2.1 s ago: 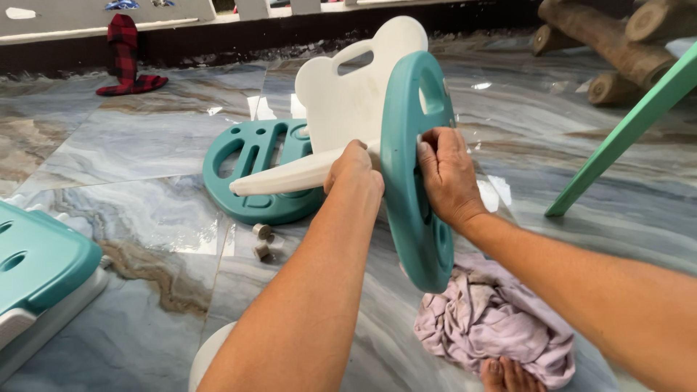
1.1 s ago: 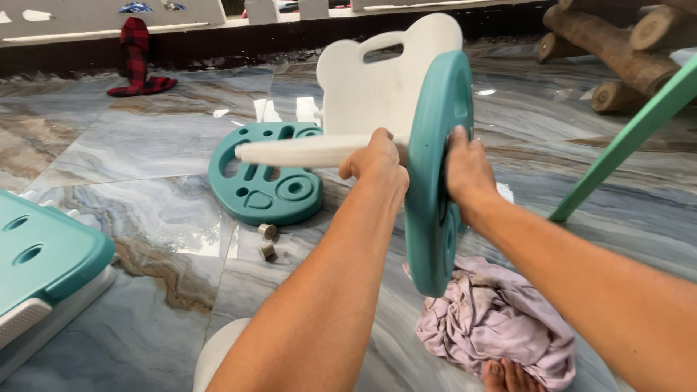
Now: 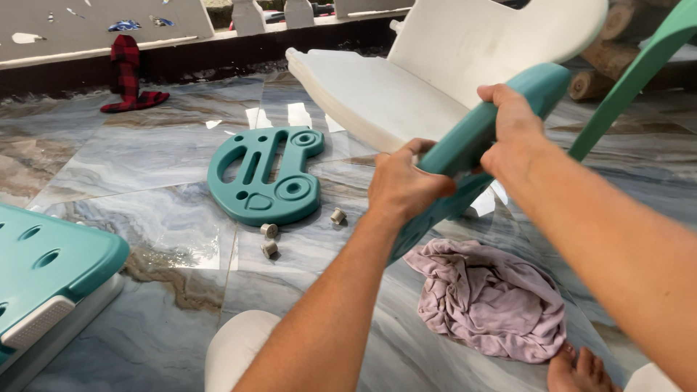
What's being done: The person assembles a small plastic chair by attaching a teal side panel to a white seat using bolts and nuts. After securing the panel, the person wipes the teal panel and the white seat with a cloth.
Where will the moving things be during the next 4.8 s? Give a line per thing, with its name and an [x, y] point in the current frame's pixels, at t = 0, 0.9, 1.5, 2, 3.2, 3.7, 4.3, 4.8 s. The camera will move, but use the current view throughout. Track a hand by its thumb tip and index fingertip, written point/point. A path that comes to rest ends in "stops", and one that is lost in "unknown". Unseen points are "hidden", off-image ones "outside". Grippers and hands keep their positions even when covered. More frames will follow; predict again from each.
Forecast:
teal side panel: [470, 152] [472, 137] [470, 159] [465, 171] [427, 223] [430, 255] [409, 251] [407, 245]
white chair seat: [372, 100] [373, 94] [381, 92] [366, 123] [309, 268] [277, 310] [320, 302] [324, 299]
white bear-shaped backrest: [485, 41] [476, 48] [505, 50] [470, 54] [246, 92] [248, 148] [251, 154] [245, 152]
left hand: [455, 181]/[431, 144] [424, 183]/[420, 140] [451, 185]/[434, 145] [393, 148]/[363, 155] [411, 106]/[396, 105] [414, 146]/[395, 151] [306, 93]/[258, 107] [301, 85]/[265, 99]
right hand: [492, 94]/[489, 111] [431, 172]/[446, 163] [475, 97]/[496, 106] [457, 125]/[477, 117] [446, 151]/[416, 164] [397, 135]/[389, 142] [386, 142]/[381, 153] [387, 147]/[379, 153]

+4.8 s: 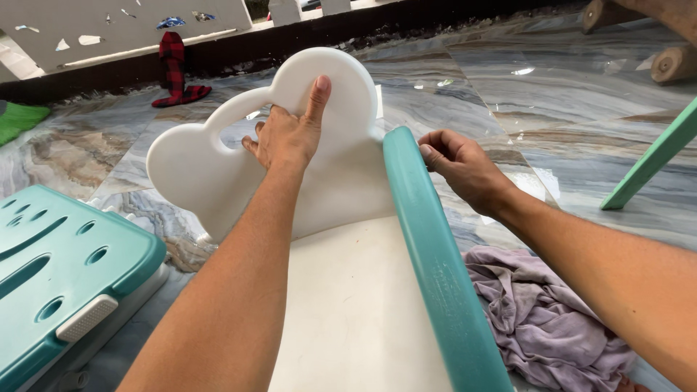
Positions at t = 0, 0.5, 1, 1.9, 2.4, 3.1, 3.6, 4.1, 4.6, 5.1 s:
teal side panel: [438, 261] [463, 260] [469, 265] [482, 268] stops
white chair seat: [348, 310] [353, 310] [362, 319] stops
lilac cloth: [542, 319] [542, 319] [542, 319] [562, 332] [547, 296] [498, 228] [506, 239] [496, 221] [503, 238] [498, 228]
left hand: [327, 84]/[294, 98] [339, 80]/[293, 98] [342, 82]/[289, 100] [340, 84]/[287, 106] [346, 83]/[285, 101] [342, 82]/[287, 97] [341, 84]/[285, 101] [343, 85]/[286, 100] [340, 85]/[283, 103] [337, 83]/[281, 104]
right hand: [421, 146]/[413, 151] [420, 129]/[420, 160] [437, 152]/[430, 157] [519, 263]/[520, 250] [504, 211]/[507, 215] [445, 153]/[440, 158] [440, 156]/[434, 154] [440, 150]/[433, 147] [438, 153]/[431, 156] [436, 150]/[432, 148]

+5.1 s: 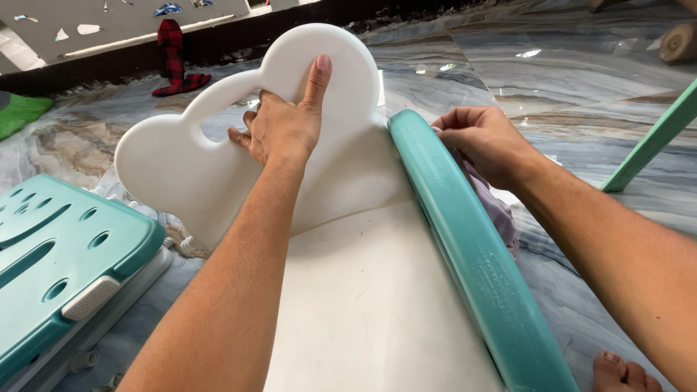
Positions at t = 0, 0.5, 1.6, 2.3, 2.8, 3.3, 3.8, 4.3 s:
lilac cloth: [498, 212] [492, 200] [502, 219] [504, 222] [524, 226] stops
left hand: [330, 67]/[276, 91] [337, 66]/[281, 87] [340, 66]/[278, 88] [335, 71]/[272, 95] [332, 68]/[269, 94] [332, 64]/[268, 92] [340, 60]/[286, 98] [347, 55]/[289, 84]
right hand: [435, 135]/[431, 133] [436, 135]/[427, 132] [428, 116]/[412, 149] [427, 126]/[420, 140] [432, 119]/[427, 138] [428, 122]/[422, 130] [437, 124]/[429, 123] [438, 117]/[429, 119]

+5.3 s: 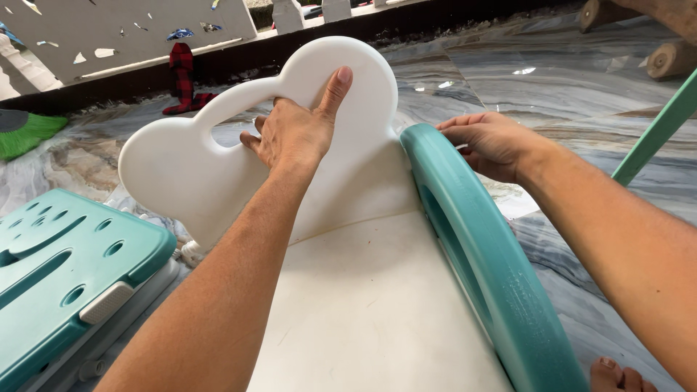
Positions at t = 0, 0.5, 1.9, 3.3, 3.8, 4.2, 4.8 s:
white bear-shaped backrest: [272, 150] [270, 150] [289, 132] [289, 133] [289, 131] [290, 131] [296, 128]
left hand: [349, 80]/[291, 108] [344, 79]/[296, 108] [343, 59]/[306, 86] [339, 63]/[309, 90] [339, 62]/[313, 93] [339, 62]/[307, 88] [360, 69]/[276, 60]
right hand: [437, 135]/[430, 137] [434, 128]/[428, 145] [442, 186]/[438, 185] [453, 174]/[448, 186] [450, 177]/[443, 171] [448, 176]/[444, 190] [447, 174]/[445, 190]

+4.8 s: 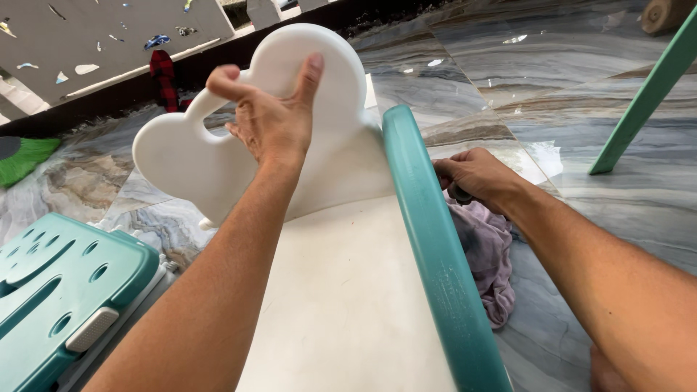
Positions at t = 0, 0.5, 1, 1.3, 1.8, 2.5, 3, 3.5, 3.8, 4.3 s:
teal side panel: [438, 250] [438, 250] [438, 250] [438, 250] [438, 250] [438, 250] [438, 250] [429, 253] [439, 256] [436, 232]
white bear-shaped backrest: [266, 133] [261, 132] [256, 133] [258, 132] [257, 131] [252, 133] [246, 133] [238, 138] [207, 131] [206, 146]
gray plastic nut: [460, 193] [459, 195] [464, 198] [465, 192] [460, 188] [461, 194] [448, 167] [430, 127] hidden hidden
gray plastic nut: hidden hidden hidden hidden hidden hidden [452, 163] [390, 101] [382, 106] [365, 120]
left hand: [323, 66]/[237, 64] [358, 86]/[248, 40] [361, 86]/[256, 36] [363, 81]/[256, 36] [362, 77]/[257, 35] [361, 74]/[258, 34] [352, 71]/[249, 36] [343, 71]/[245, 40] [324, 63]/[223, 26] [266, 67]/[200, 73]
right hand: [430, 164]/[430, 180] [428, 159]/[430, 182] [433, 162]/[435, 186] [443, 166]/[436, 168] [433, 158]/[431, 176] [438, 170]/[442, 171] [452, 168]/[448, 152] [405, 107]/[377, 105] [396, 114]/[374, 120] [372, 130]/[366, 134]

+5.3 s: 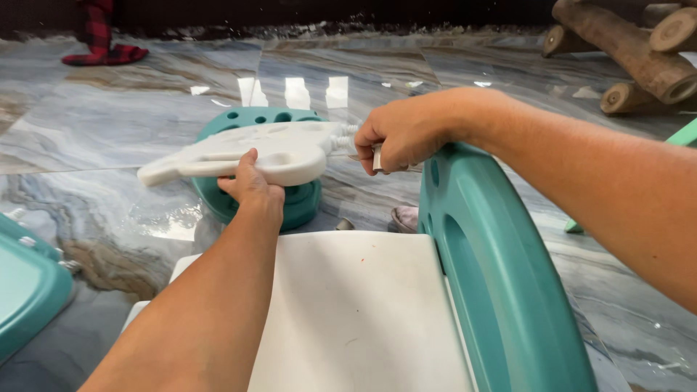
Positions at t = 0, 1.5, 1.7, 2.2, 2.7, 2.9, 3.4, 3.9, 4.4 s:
teal side panel: [501, 267] [501, 267] [524, 273] [527, 316] [527, 316] [527, 316] [503, 265] [491, 236] [535, 279]
white bear-shaped backrest: [251, 152] [269, 166] stops
gray plastic nut: [378, 158] [318, 189] [308, 198] [411, 131] [551, 81] [549, 119] [515, 227] [500, 228] [511, 227]
left hand: [254, 155]/[226, 165] [324, 167]/[325, 180] [315, 177]/[315, 185] [381, 78]/[424, 110] [551, 40]/[539, 86] [534, 101]/[505, 92] [487, 136]/[491, 142] [476, 136]/[487, 136] [495, 132]/[476, 134]
right hand: [398, 170]/[377, 174] [424, 174]/[428, 151] [448, 189]/[442, 178] [406, 164]/[393, 128] [506, 104]/[505, 96] [544, 131]/[544, 124] [509, 235]/[518, 225] [498, 236]/[505, 220] [503, 217]/[523, 184]

